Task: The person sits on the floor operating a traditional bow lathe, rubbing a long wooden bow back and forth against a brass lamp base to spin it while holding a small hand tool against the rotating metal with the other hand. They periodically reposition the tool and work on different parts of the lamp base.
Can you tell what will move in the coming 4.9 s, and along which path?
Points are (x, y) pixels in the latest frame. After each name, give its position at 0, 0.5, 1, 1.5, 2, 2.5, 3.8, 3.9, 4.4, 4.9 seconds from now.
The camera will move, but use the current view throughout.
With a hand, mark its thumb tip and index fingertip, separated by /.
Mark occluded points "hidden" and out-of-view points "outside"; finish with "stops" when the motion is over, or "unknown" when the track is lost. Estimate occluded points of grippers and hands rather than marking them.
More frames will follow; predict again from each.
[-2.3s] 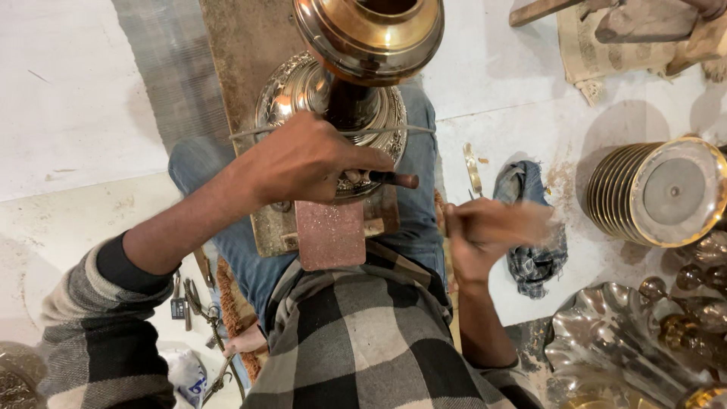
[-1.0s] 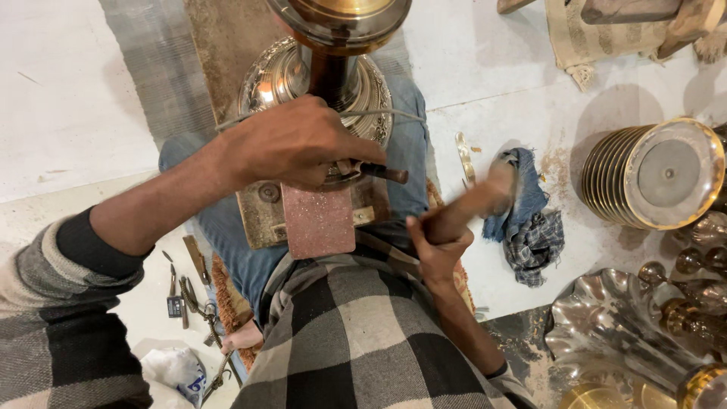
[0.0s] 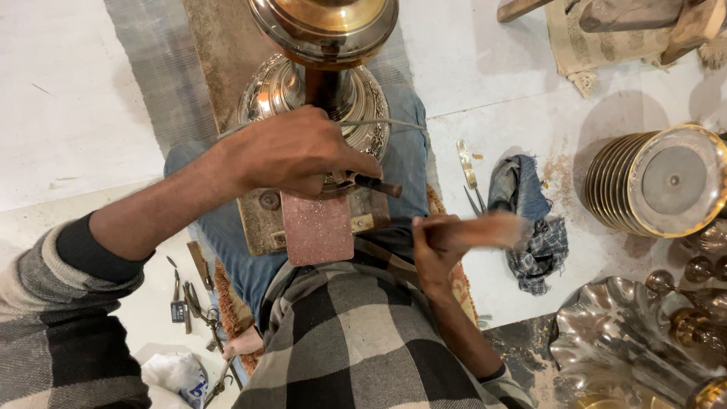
long wooden stick: (475, 233) (417, 207) (418, 205) (447, 228) (418, 208) (439, 194) (427, 195) (430, 202) (436, 210) (435, 220)
small dark metal chisel: (370, 184) (367, 185) (367, 189) (369, 193) (371, 191) (340, 133) (341, 134) (340, 135) (365, 177) (364, 186)
left hand: (354, 182)/(383, 172) (349, 180)/(384, 178) (354, 181)/(380, 184) (358, 185)/(386, 183) (352, 172)/(393, 176) (334, 142)/(364, 118) (316, 142)/(347, 122) (301, 135)/(346, 123) (318, 152)/(378, 168) (317, 155)/(385, 182)
right hand: (408, 202)/(416, 203) (409, 198)/(417, 197) (404, 199)/(412, 196) (405, 185)/(409, 196) (404, 192)/(409, 191) (391, 195)/(399, 198) (394, 212)/(405, 210) (396, 210)/(407, 208) (405, 210)/(418, 215) (427, 217)/(432, 221)

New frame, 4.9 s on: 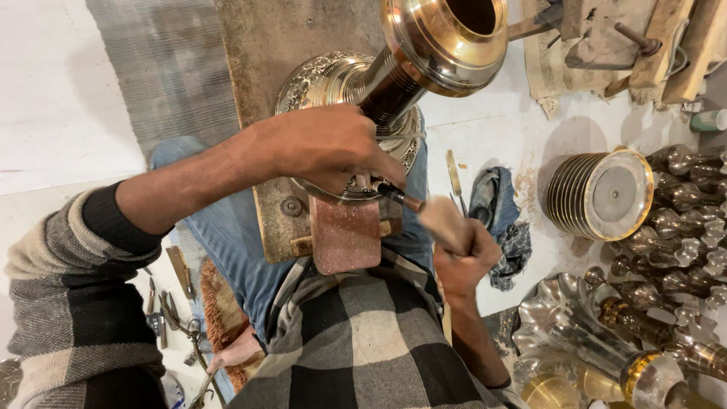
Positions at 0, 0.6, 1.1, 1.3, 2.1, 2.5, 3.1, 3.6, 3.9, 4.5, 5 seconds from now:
long wooden stick: (446, 226) (459, 223) (500, 253) (486, 243) (450, 236) (491, 259) (427, 229) (445, 231) (456, 211) (382, 103) (304, 117)
small dark metal chisel: (394, 194) (394, 198) (394, 199) (393, 202) (389, 204) (398, 195) (389, 200) (353, 133) (362, 145) (351, 151) hidden
left hand: (346, 162)/(416, 191) (354, 169)/(404, 194) (344, 165)/(407, 193) (347, 167)/(396, 189) (354, 169)/(378, 187) (346, 167)/(399, 180) (354, 185)/(393, 191) (362, 158)/(368, 131) (353, 167)/(358, 140) (329, 170)/(345, 144) (331, 174)/(348, 151)
right hand: (438, 223)/(444, 227) (443, 221)/(446, 227) (445, 223)/(451, 237) (438, 220)/(447, 228) (433, 219)/(442, 224) (429, 222)/(442, 228) (428, 209)/(429, 221) (396, 227)/(407, 224) (411, 224)/(423, 218) (459, 181)/(465, 145) (469, 158)/(474, 142)

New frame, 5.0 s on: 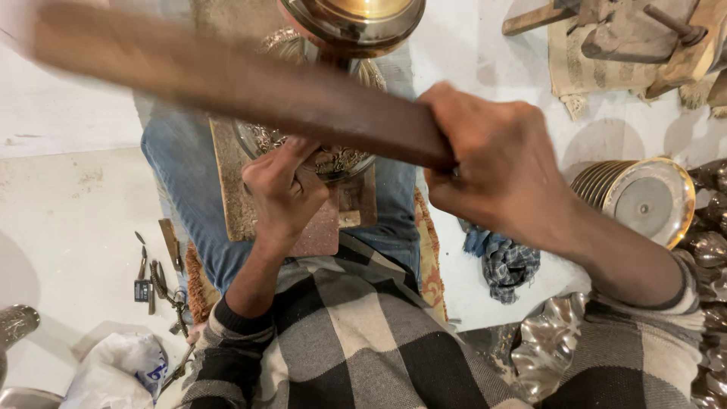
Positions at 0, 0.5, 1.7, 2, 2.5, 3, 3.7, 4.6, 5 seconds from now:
long wooden stick: (250, 89) (239, 70) (252, 92) (236, 77) (238, 89) (266, 101) (245, 80) (254, 92) (227, 86)
left hand: (304, 158)/(319, 134) (306, 167)/(321, 139) (299, 152)/(294, 126) (298, 157)/(297, 124) (298, 160)/(294, 125) (294, 159)/(309, 129) (298, 146)/(295, 122) (300, 141)/(295, 124) (299, 147)/(289, 120)
right hand: (438, 146)/(440, 127) (424, 149)/(424, 130) (424, 159)/(408, 122) (424, 164)/(412, 131) (438, 159)/(422, 135) (433, 162)/(420, 132) (433, 175)/(418, 121) (442, 169)/(425, 120) (428, 150)/(407, 105)

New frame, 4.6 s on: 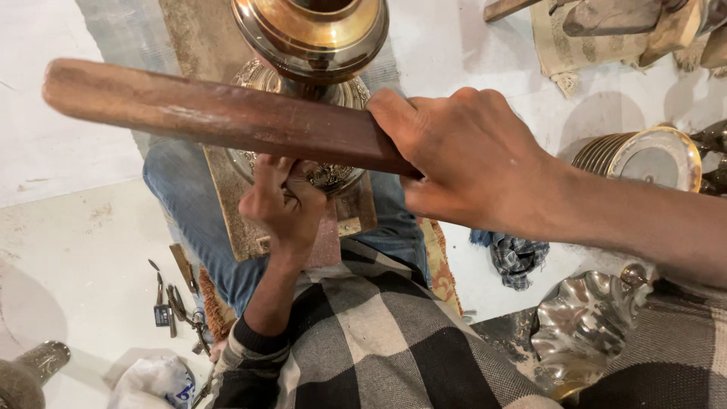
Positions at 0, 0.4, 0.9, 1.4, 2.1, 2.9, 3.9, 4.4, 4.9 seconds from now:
long wooden stick: (236, 118) (209, 117) (203, 111) (249, 126) (248, 109) (244, 115) (206, 75) (204, 92) (263, 113)
left hand: (290, 156)/(283, 140) (289, 162)/(276, 138) (287, 162)/(275, 137) (292, 165)/(274, 134) (289, 156)/(297, 131) (294, 164)/(295, 137) (292, 154)/(294, 131) stops
right hand: (430, 170)/(407, 124) (413, 153)/(386, 112) (408, 166)/(386, 118) (422, 160)/(397, 123) (431, 178)/(408, 130) (415, 164)/(403, 129) (403, 166)/(385, 115) (401, 165)/(386, 126) (439, 164)/(416, 137)

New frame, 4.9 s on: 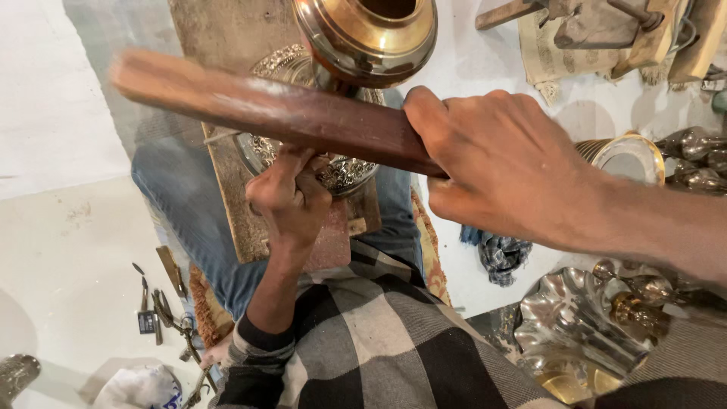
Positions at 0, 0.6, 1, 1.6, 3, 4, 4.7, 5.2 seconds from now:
long wooden stick: (282, 114) (279, 105) (271, 108) (269, 109) (273, 154) (237, 75) (264, 111) (239, 100)
left hand: (298, 162)/(310, 130) (305, 160)/(317, 136) (294, 150)/(296, 135) (296, 160)/(280, 133) (298, 166)/(294, 151) (291, 148)/(284, 123) (295, 152)/(287, 128) (294, 158)/(282, 124)
right hand: (454, 168)/(433, 141) (446, 167)/(429, 136) (452, 176)/(433, 140) (452, 176)/(417, 122) (443, 176)/(426, 142) (428, 168)/(401, 113) (439, 170)/(421, 122) (448, 180)/(436, 134)

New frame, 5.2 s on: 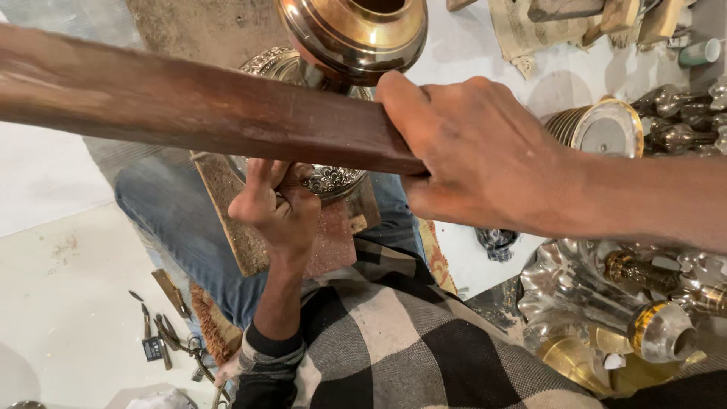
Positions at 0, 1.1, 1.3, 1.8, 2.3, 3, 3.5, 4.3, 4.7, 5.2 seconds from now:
long wooden stick: (222, 111) (273, 128) (275, 117) (213, 124) (261, 143) (185, 129) (228, 139) (218, 130) (243, 137) (457, 122)
small dark metal chisel: hidden hidden (269, 154) hidden hidden hidden hidden hidden hidden (131, 239)
left hand: (284, 163)/(267, 130) (281, 160)/(280, 141) (278, 161)/(262, 136) (284, 167)/(273, 147) (288, 169)/(272, 143) (285, 177)/(273, 148) (300, 182)/(277, 148) (303, 183)/(282, 143) (285, 168)/(266, 143) (157, 228)/(125, 226)
right hand: (443, 168)/(426, 122) (455, 170)/(442, 118) (451, 174)/(440, 130) (426, 174)/(403, 100) (442, 170)/(423, 118) (393, 162)/(360, 98) (393, 168)/(341, 91) (393, 157)/(355, 85) (437, 165)/(416, 115) (391, 186)/(397, 167)

